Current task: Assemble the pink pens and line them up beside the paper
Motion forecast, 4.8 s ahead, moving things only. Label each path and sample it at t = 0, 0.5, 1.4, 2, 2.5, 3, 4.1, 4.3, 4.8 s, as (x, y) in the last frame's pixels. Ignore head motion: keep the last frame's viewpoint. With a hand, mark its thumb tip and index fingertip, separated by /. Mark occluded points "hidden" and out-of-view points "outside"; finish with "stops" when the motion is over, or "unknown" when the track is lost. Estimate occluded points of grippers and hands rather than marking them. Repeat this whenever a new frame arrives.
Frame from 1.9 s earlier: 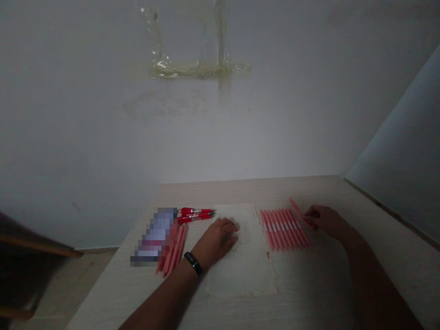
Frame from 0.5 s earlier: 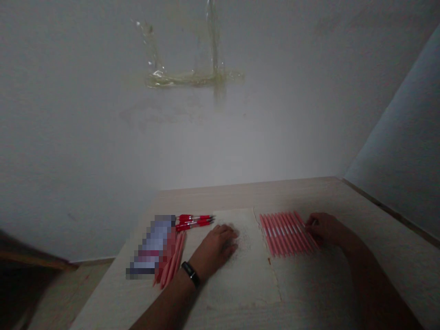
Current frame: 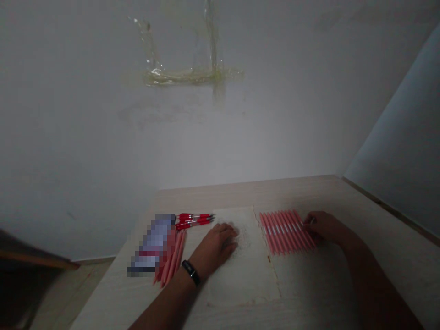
left hand: (236, 247)/(240, 238) (236, 246)/(241, 237) (236, 247)/(240, 238) (235, 248)/(240, 239) (214, 240)/(213, 229) (204, 249)/(202, 236) (234, 233)/(238, 221) (236, 233)/(237, 227) (226, 225)/(223, 226)
right hand: (305, 227)/(307, 228) (304, 217)/(309, 224) (306, 221)/(308, 227) (303, 217)/(307, 223) (258, 214)/(262, 219) (252, 222)/(256, 226) (241, 232)/(238, 230) (244, 227)/(242, 227) (240, 231)/(237, 232)

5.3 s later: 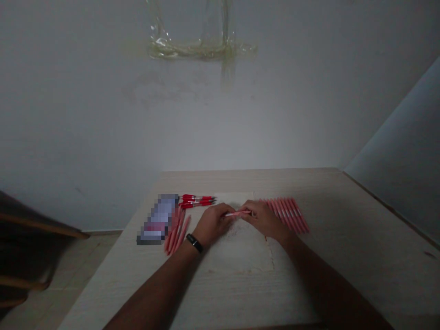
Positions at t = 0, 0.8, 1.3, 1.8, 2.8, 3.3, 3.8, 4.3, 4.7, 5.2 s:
white pen refill: hidden hidden hidden hidden hidden hidden hidden (237, 213) (242, 203) (238, 209)
left hand: (236, 216)/(237, 216) (234, 215)/(233, 221) (234, 214)/(234, 214) (233, 214)/(233, 217) (234, 215)/(234, 215) (232, 218)/(234, 216) (232, 217)/(235, 217) (227, 217)/(233, 214) (231, 213)/(230, 209) (233, 215)/(231, 208)
right hand: (240, 214)/(239, 215) (241, 213)/(246, 218) (242, 212)/(243, 214) (242, 214)/(242, 211) (241, 213)/(241, 213) (240, 217)/(238, 215) (245, 217)/(242, 216) (250, 217)/(240, 216) (256, 212)/(247, 207) (254, 217)/(245, 215)

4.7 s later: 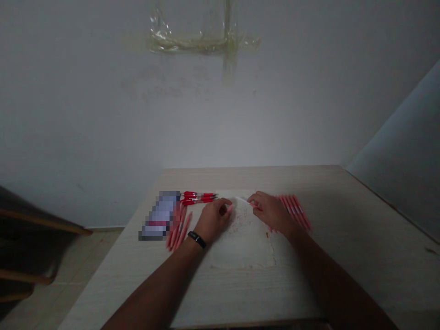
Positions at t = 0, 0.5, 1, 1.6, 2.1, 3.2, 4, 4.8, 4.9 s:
pink pen barrel: (229, 209) (231, 212) (233, 216) (236, 216) (230, 215) stops
pink pen grip section: (255, 206) (251, 209) (250, 211) (246, 212) (257, 201) (251, 211) stops
white pen refill: (243, 200) (239, 206) (241, 214) (241, 211) (242, 209) (239, 209) stops
left hand: (232, 210)/(231, 206) (234, 212)/(232, 205) (235, 217)/(238, 216) (238, 219)/(238, 220) (233, 215)/(233, 217) (232, 214)/(231, 216) stops
right hand: (258, 209)/(248, 204) (255, 214)/(246, 212) (253, 216)/(244, 214) (248, 214)/(241, 215) (260, 203)/(253, 203) (250, 210)/(250, 207) (256, 208)/(256, 210) (256, 214)/(257, 215) (254, 212)/(257, 214)

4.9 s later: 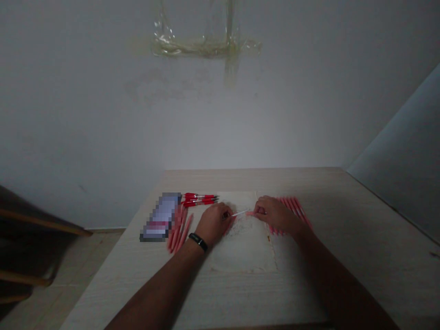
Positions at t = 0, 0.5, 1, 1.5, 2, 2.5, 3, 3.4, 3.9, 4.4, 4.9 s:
pink pen barrel: (228, 217) (231, 218) (231, 213) (231, 214) (232, 215) (234, 213) stops
white pen refill: (239, 214) (242, 217) (244, 219) (246, 224) stops
left hand: (231, 217)/(232, 218) (235, 220)/(237, 220) (235, 215)/(235, 212) (236, 215)/(233, 213) (236, 218)/(234, 215) (237, 215)/(234, 215) (240, 218)/(240, 217) (239, 215)/(239, 216) (238, 216)/(239, 214) stops
right hand: (255, 214)/(259, 216) (250, 217)/(250, 217) (257, 220)/(257, 220) (257, 224)/(257, 224) (258, 209)/(259, 213) (253, 211)/(254, 213) (243, 213)/(247, 211) (245, 211)/(250, 210) (244, 218)/(244, 217) (243, 216)/(244, 213) (245, 212)/(247, 213)

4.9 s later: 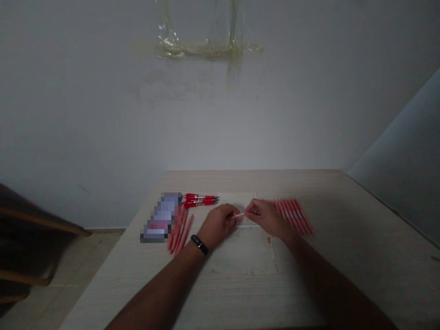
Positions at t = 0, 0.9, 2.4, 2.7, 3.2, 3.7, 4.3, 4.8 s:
left hand: (237, 219)/(239, 217) (235, 218)/(234, 219) (231, 213)/(231, 214) (232, 213)/(231, 210) (237, 213)/(235, 213) (238, 216)/(237, 213) (225, 203)/(223, 209) (224, 200)/(220, 212)
right hand: (246, 214)/(248, 215) (244, 222)/(246, 222) (246, 216)/(247, 217) (240, 222)/(242, 222) (249, 212)/(250, 214) (250, 211)/(251, 213) (265, 200)/(267, 205) (265, 199)/(269, 207)

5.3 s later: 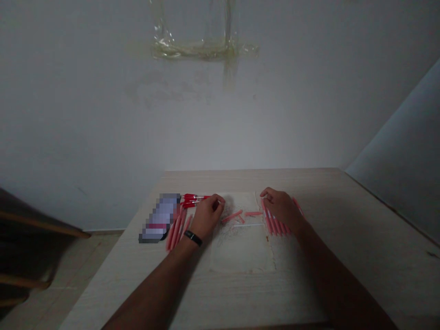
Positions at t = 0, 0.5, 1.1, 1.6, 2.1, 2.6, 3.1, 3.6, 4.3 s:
small pink pen cap: (241, 219) (241, 219) (241, 219) (241, 219) (241, 219) (242, 218) (247, 211) (244, 210) (243, 214)
left hand: (224, 204)/(224, 206) (223, 207)/(226, 204) (226, 208)/(229, 206) (227, 210)/(229, 208) (232, 215)/(234, 212) (235, 221)/(238, 222) (234, 218)/(236, 219) (237, 211)/(235, 214) (238, 217)/(239, 214)
right hand: (268, 200)/(262, 198) (264, 199)/(263, 200) (261, 200)/(262, 204) (261, 202)/(261, 205) (258, 206)/(257, 208) (244, 218)/(246, 220) (249, 213)/(250, 214) (246, 212)/(244, 212) (240, 218)/(240, 217)

